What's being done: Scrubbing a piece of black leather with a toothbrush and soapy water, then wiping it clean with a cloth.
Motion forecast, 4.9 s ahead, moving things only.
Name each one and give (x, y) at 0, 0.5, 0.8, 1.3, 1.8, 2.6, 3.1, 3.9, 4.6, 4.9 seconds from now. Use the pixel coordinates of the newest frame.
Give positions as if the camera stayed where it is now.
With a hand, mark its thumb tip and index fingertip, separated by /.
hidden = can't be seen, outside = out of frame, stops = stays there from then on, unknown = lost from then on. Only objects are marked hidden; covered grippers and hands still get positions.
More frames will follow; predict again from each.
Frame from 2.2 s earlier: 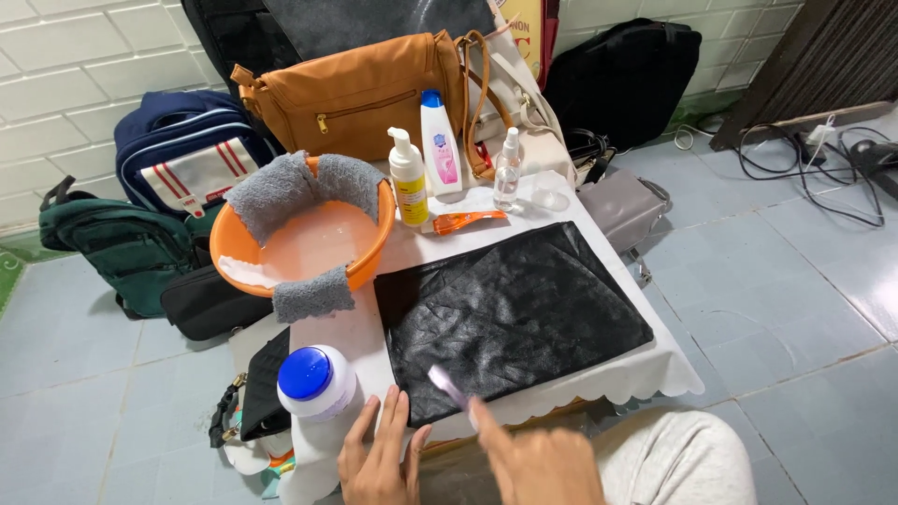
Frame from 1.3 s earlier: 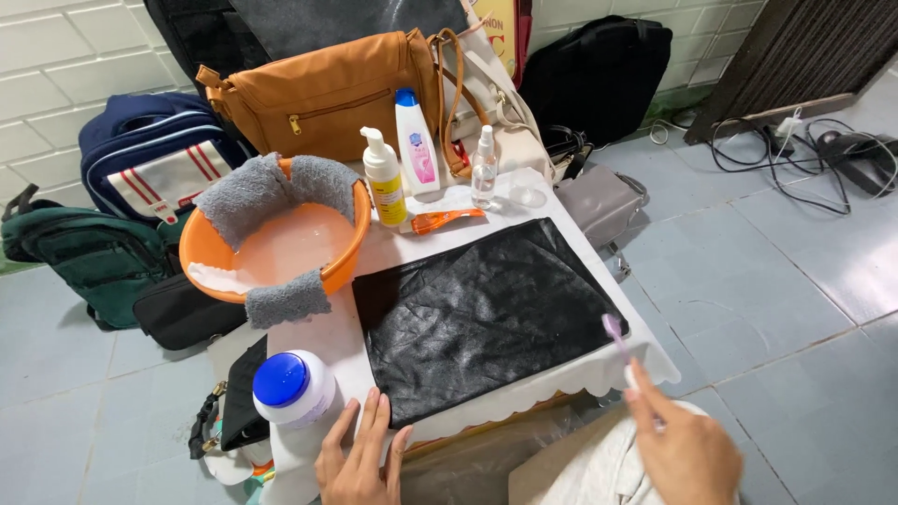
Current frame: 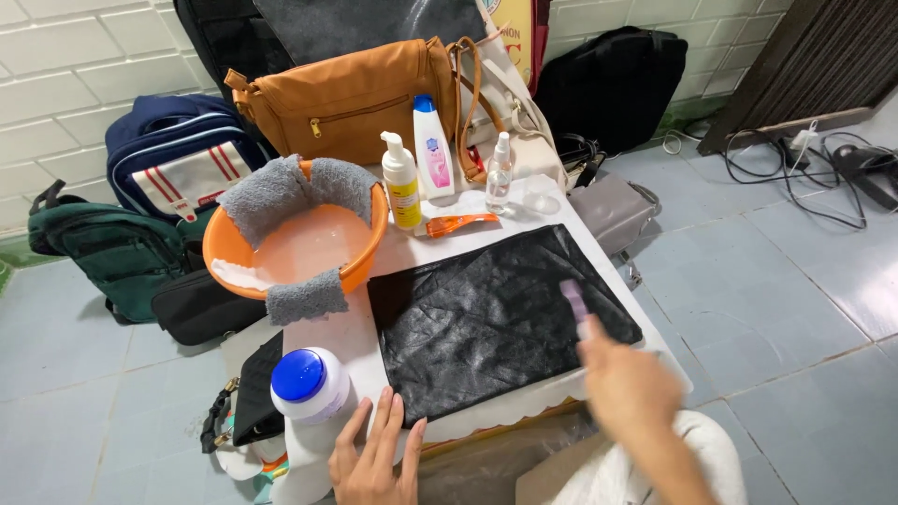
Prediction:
purple and white toothbrush: (585, 325) (511, 343) (536, 318) (577, 287) (458, 338) (494, 297) (432, 326) (451, 295) (527, 285) (521, 278)
right hand: (585, 349)/(586, 329) (526, 364)/(524, 342) (537, 337)/(544, 335) (577, 303)/(578, 299) (471, 359)/(474, 342) (499, 320)/(499, 305) (446, 344)/(445, 327) (459, 317)/(460, 305) (544, 306)/(543, 284) (525, 302)/(531, 285)

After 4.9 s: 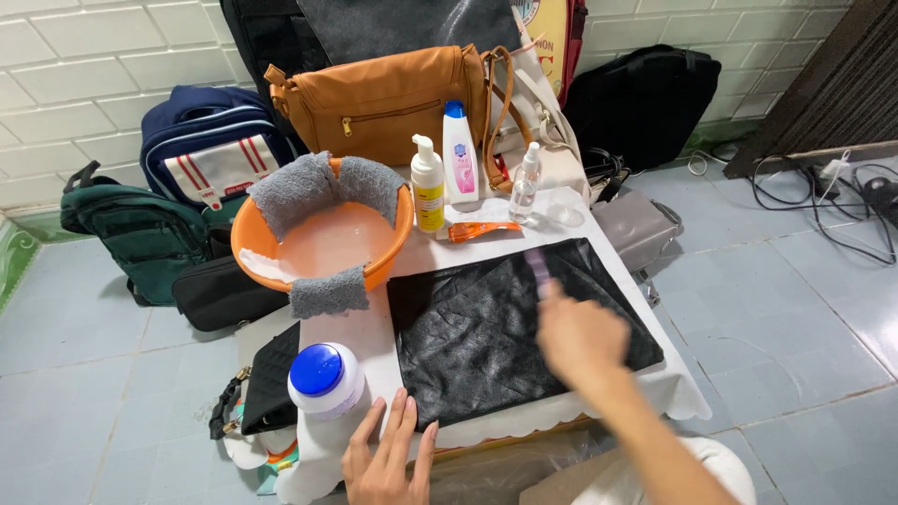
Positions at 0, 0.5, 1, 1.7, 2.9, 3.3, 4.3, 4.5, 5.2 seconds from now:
purple and white toothbrush: (546, 289) (588, 328) (606, 364) (644, 288) (578, 235) (508, 241) (509, 232) stops
small gray cloth with pink scalloped edge: (328, 293) (328, 293) (328, 293) (328, 293) (328, 293) (328, 293) (330, 231) (337, 187) (459, 280)
left hand: (432, 439)/(415, 408) (434, 440)/(416, 409) (441, 440)/(416, 406) (439, 430)/(431, 411) stops
right hand: (549, 313)/(556, 296) (589, 353)/(588, 329) (603, 406)/(591, 386) (644, 301)/(648, 295) (598, 247)/(594, 238) (528, 236)/(521, 231) (330, 219)/(325, 215) (328, 181)/(307, 157) (463, 281)/(446, 255)

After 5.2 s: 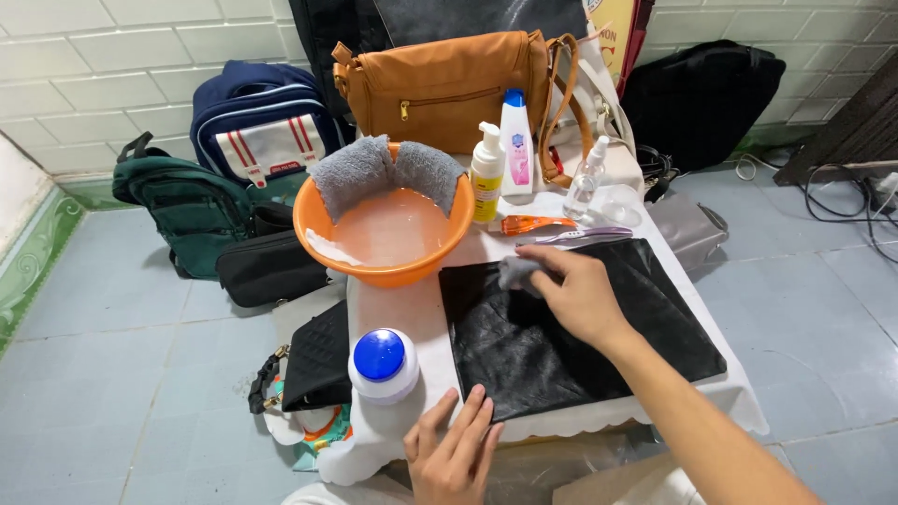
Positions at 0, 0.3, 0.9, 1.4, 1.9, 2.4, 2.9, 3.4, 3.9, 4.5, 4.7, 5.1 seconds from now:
small gray cloth with pink scalloped edge: (521, 275) (511, 246) (393, 233) (402, 208) (401, 188) (387, 189) (380, 178) (371, 165) hidden hidden hidden (426, 180)
right hand: (535, 276)/(518, 248) (522, 223)/(505, 219) (404, 239)/(401, 232) (386, 200)/(386, 213) (366, 183)/(370, 187) (371, 170)/(391, 203) (373, 172)/(379, 186) (333, 148)/(368, 187) (353, 145)/(385, 180) (361, 153)/(387, 185) (364, 150)/(386, 182) (371, 162)/(371, 151)

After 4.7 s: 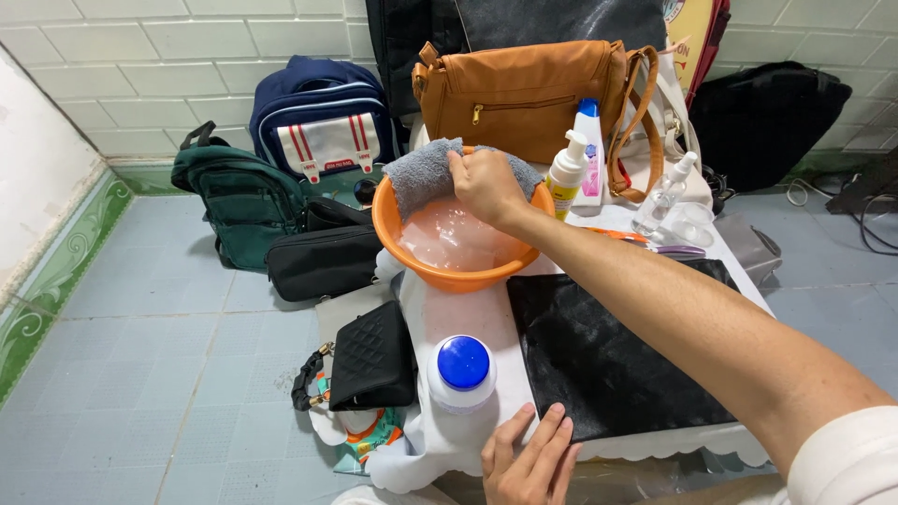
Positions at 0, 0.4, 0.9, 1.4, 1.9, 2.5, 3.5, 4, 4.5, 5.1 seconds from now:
small gray cloth with pink scalloped edge: hidden (499, 189) (544, 172) (635, 324) (671, 357) (676, 383) (660, 342) (625, 319) (573, 308) (575, 315)
left hand: (576, 450)/(571, 425) (576, 449)/(571, 426) (587, 445)/(579, 416) (654, 357)/(614, 330) (641, 346)/(634, 346) (659, 364)/(655, 366) (606, 464)/(572, 424) (580, 477)/(571, 433) (581, 478)/(570, 436) (577, 480)/(563, 437)
right hand: (451, 156)/(467, 189) (459, 168)/(456, 157) (518, 165)/(515, 161) (657, 336)/(619, 292) (698, 357)/(678, 349) (684, 387)/(688, 388) (659, 374)/(638, 335) (594, 361)/(589, 321) (546, 348)/(546, 310) (542, 365)/(543, 322)

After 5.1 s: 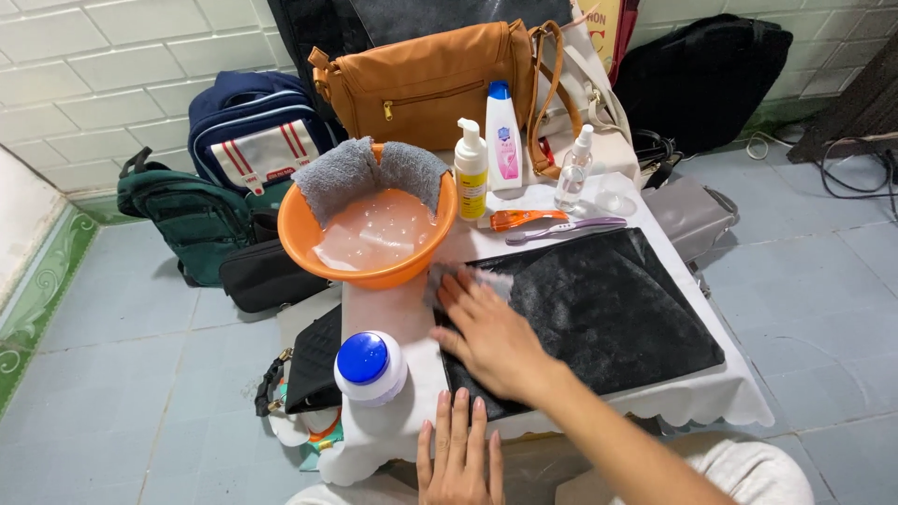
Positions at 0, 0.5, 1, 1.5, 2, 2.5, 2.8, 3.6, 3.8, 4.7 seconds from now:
small gray cloth with pink scalloped edge: (470, 289) (536, 274) (484, 308) (479, 355) (472, 295) (501, 405) (531, 400) (663, 348) (554, 372) (536, 305)
left hand: (497, 445)/(478, 406) (498, 441)/(478, 402) (495, 443)/(477, 405) (487, 449)/(476, 406) (475, 430)/(452, 400) (463, 462)/(448, 391) (473, 445)/(461, 391) (478, 439)/(460, 395) stops
right hand: (436, 340)/(444, 299) (500, 315)/(511, 276) (461, 356)/(458, 312) (465, 401)/(454, 360) (448, 345)/(443, 313) (484, 475)/(475, 428) (514, 464)/(510, 410) (610, 385)/(635, 344) (507, 433)/(525, 385) (503, 351)/(508, 309)

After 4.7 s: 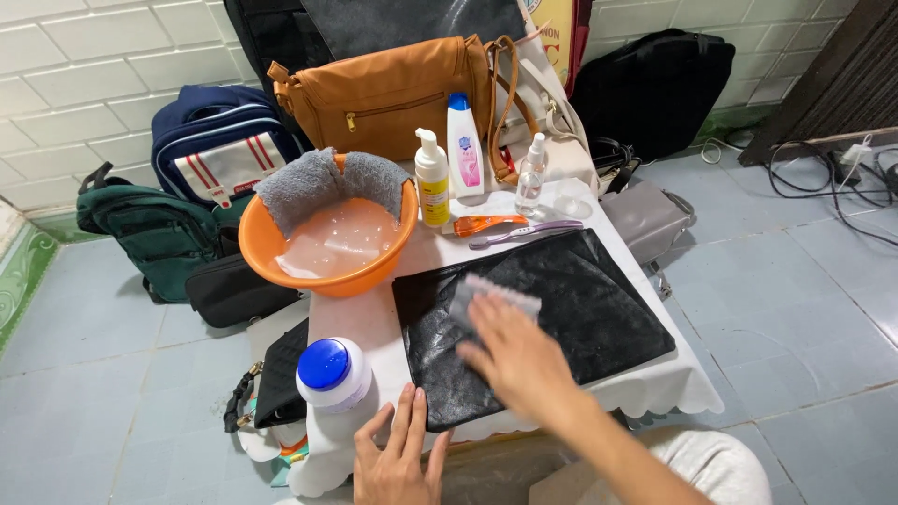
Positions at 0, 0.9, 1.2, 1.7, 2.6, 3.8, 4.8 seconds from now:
small gray cloth with pink scalloped edge: (492, 306) (456, 309) (512, 274) (457, 378) (465, 380) (426, 319) (477, 297)
left hand: (442, 438)/(422, 396) (441, 441)/(420, 398) (441, 441)/(423, 399) (438, 445)/(424, 405) (443, 445)/(423, 403) (454, 440)/(401, 396) (453, 435)/(417, 397)
right hand: (461, 351)/(468, 310) (422, 367)/(434, 321) (472, 314)/(490, 277) (430, 441)/(429, 391) (447, 427)/(441, 378) (401, 362)/(405, 327) (448, 344)/(457, 304)

